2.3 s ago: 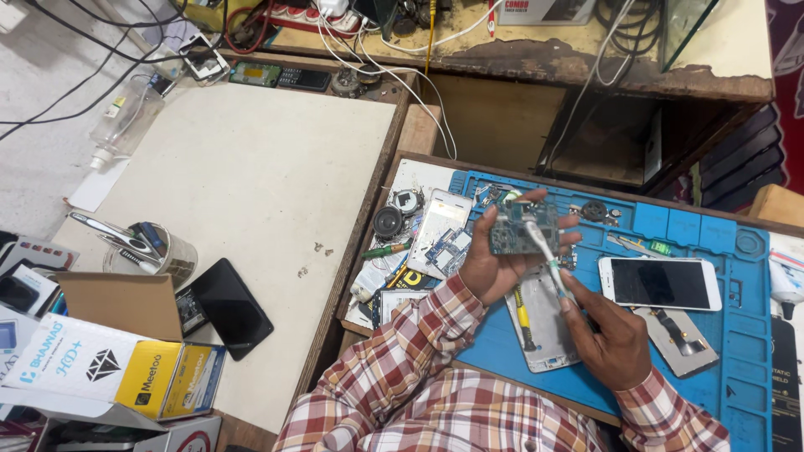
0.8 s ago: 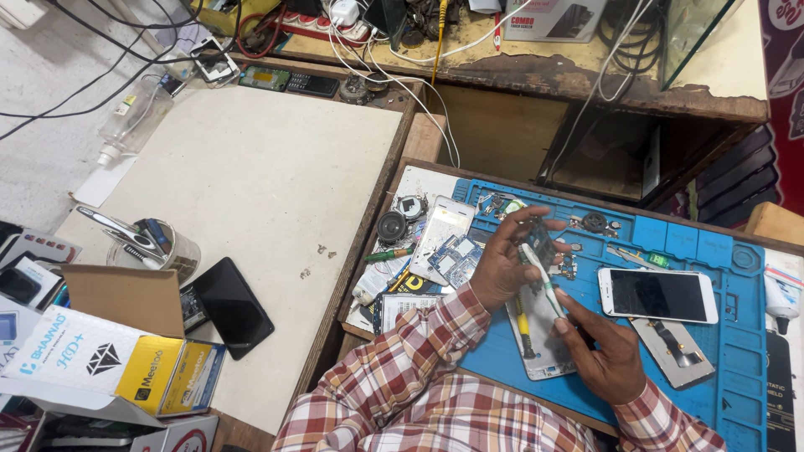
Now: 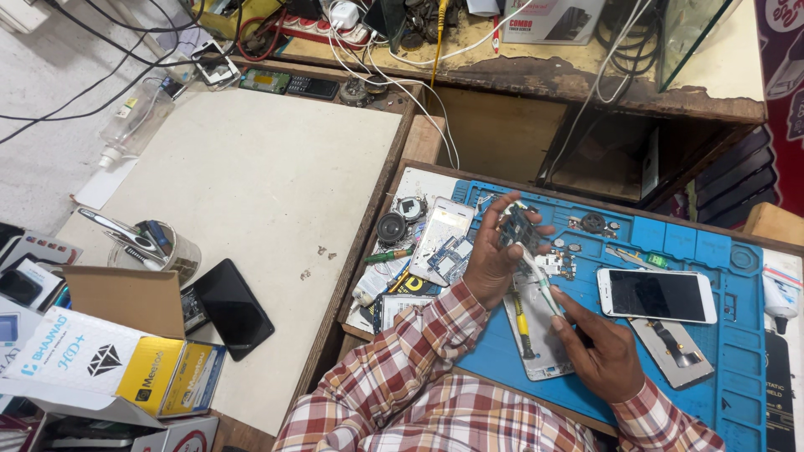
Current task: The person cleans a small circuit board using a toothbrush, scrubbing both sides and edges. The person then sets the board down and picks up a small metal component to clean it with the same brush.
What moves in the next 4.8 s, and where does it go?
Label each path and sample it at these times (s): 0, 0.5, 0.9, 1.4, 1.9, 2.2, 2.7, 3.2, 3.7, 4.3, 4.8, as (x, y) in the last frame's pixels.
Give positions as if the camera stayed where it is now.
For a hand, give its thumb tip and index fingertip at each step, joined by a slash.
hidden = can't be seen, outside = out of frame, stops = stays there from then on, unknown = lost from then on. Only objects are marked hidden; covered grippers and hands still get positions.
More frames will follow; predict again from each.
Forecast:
small dark green circuit board: (520, 231) (562, 283) (565, 292) (570, 288) (582, 291) (581, 285) (575, 285) stops
white and green toothbrush: (546, 291) (588, 283) (604, 280) (610, 278) (616, 283) (615, 276) (605, 276) stops
left hand: (518, 250)/(518, 194) (571, 333)/(579, 244) (576, 345)/(590, 242) (581, 327)/(588, 236) (583, 327)/(591, 244) (580, 325)/(587, 240) (571, 320)/(588, 245) (571, 324)/(589, 247) (571, 318)/(592, 248) (572, 305)/(589, 252) (571, 300)/(588, 254)
right hand: (556, 325)/(556, 289) (558, 327)/(572, 293) (567, 326)/(583, 295) (576, 318)/(588, 297) (583, 320)/(597, 305) (582, 319)/(596, 303) (574, 319)/(585, 295) (570, 320)/(582, 297) (570, 318)/(581, 297) stops

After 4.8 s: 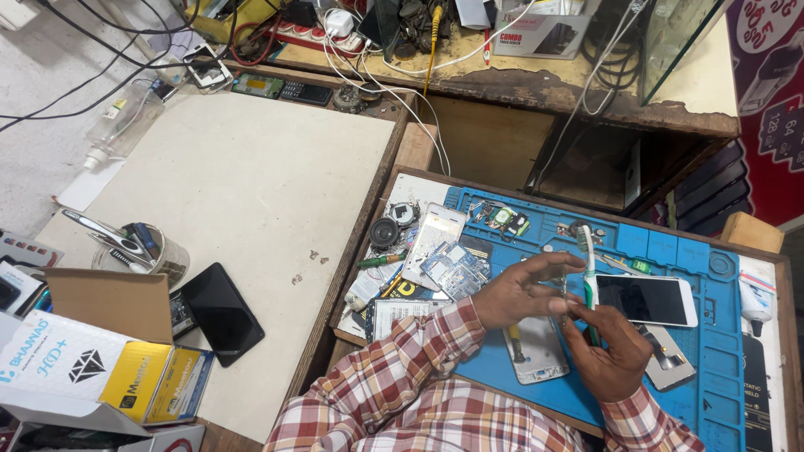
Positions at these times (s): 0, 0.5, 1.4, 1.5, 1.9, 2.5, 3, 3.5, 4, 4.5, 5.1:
left hand: (561, 305)/(577, 260) (561, 294)/(577, 262) (554, 295)/(575, 270) (554, 294)/(576, 271) (555, 289)/(575, 271) (554, 311)/(579, 266) (557, 318)/(580, 263) (557, 321)/(580, 264) (559, 331)/(582, 261) stops

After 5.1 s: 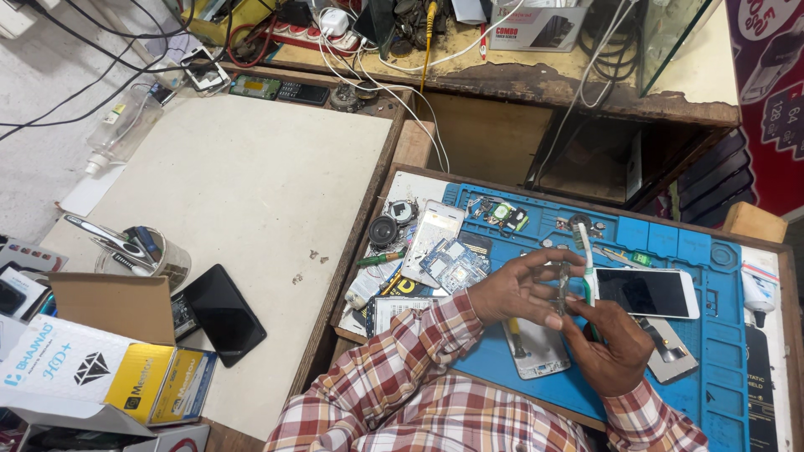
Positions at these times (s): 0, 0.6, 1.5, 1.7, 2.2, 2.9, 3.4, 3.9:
left hand: (558, 325)/(580, 258) (553, 317)/(580, 257) (557, 312)/(579, 257) (552, 313)/(580, 257) (556, 314)/(578, 259) (555, 302)/(576, 260) (554, 290)/(575, 261) (551, 297)/(575, 267)

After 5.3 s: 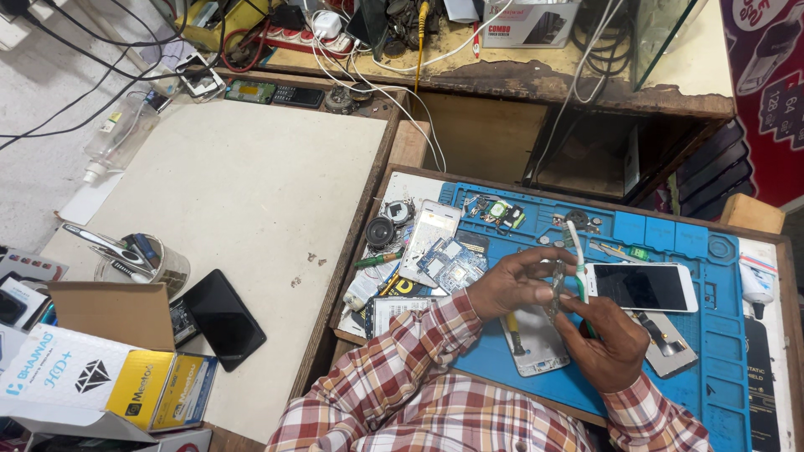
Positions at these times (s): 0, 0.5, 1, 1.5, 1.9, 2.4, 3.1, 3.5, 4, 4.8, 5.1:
small dark green circuit board: (555, 286) (557, 286) (557, 286) (557, 286) (557, 286) (557, 286) (558, 286) (560, 286) (557, 286) (521, 242) (527, 240)
white and green toothbrush: (582, 276) (582, 276) (583, 276) (584, 276) (583, 276) (584, 276) (583, 276) (585, 277) (586, 276) (559, 279) (559, 279)
left hand: (548, 294)/(571, 258) (551, 297)/(571, 255) (552, 304)/(572, 257) (549, 312)/(573, 257) (549, 312)/(573, 257) (548, 320)/(573, 256) (548, 321)/(574, 258) (550, 321)/(573, 257) (549, 320)/(573, 256) (502, 249)/(535, 202) (505, 244)/(533, 203)
right hand: (557, 317)/(565, 298) (558, 317)/(566, 297) (558, 318)/(567, 296) (557, 318)/(568, 297) (556, 318)/(566, 297) (557, 317)/(567, 296) (558, 317)/(567, 297) (559, 317)/(568, 296) (560, 317)/(569, 298) (560, 308)/(568, 275) (559, 311)/(564, 279)

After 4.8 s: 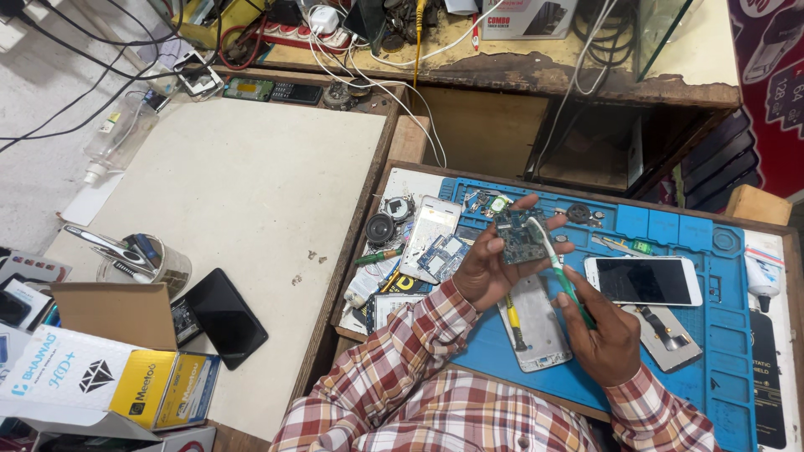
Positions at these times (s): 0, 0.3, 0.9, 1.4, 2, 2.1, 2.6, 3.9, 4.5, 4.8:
small dark green circuit board: (521, 236) (527, 234) (534, 247) (528, 242) (528, 238) (533, 240) (518, 224) (515, 225) (531, 236) (530, 238)
left hand: (501, 243)/(535, 195) (504, 237)/(533, 196) (511, 256)/(539, 197) (493, 236)/(550, 210) (521, 261)/(532, 192) (527, 271)/(538, 196) (531, 262)/(510, 185) (508, 239)/(516, 189) (527, 265)/(533, 199) (525, 264)/(536, 198)

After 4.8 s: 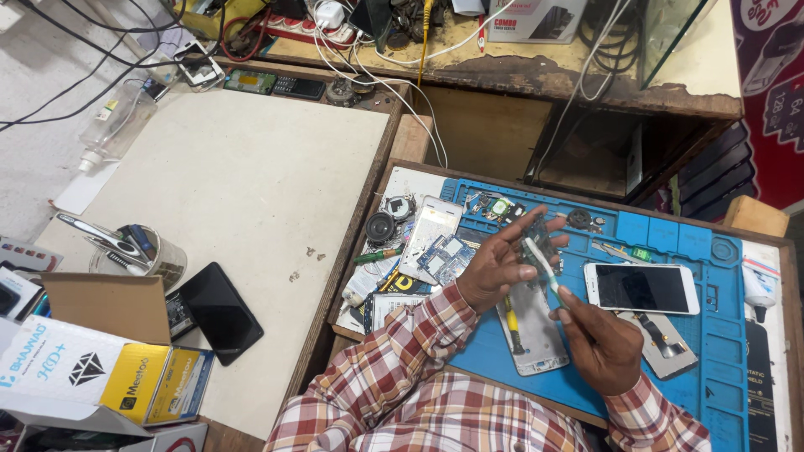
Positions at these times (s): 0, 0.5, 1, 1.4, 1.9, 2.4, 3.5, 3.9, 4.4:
small dark green circuit board: (536, 246) (532, 253) (519, 252) (525, 248) (524, 248) (530, 251) (523, 240) (526, 242) (531, 248)
white and green toothbrush: (554, 285) (572, 273) (551, 281) (563, 275) (552, 283) (566, 275) (542, 288) (562, 274) (575, 269)
left hand: (531, 273)/(543, 207) (498, 263)/(554, 220) (484, 248)/(544, 214) (490, 261)/(542, 212) (502, 251)/(537, 207) (510, 280)/(547, 211) (498, 239)/(536, 207) (508, 250)/(539, 208) (499, 244)/(548, 211)
right hand: (562, 315)/(562, 286) (572, 300)/(580, 270) (558, 310)/(562, 278) (565, 303)/(571, 274) (557, 311)/(561, 279) (567, 304)/(572, 273) (552, 316)/(552, 285) (566, 305)/(567, 273) (576, 304)/(576, 272)

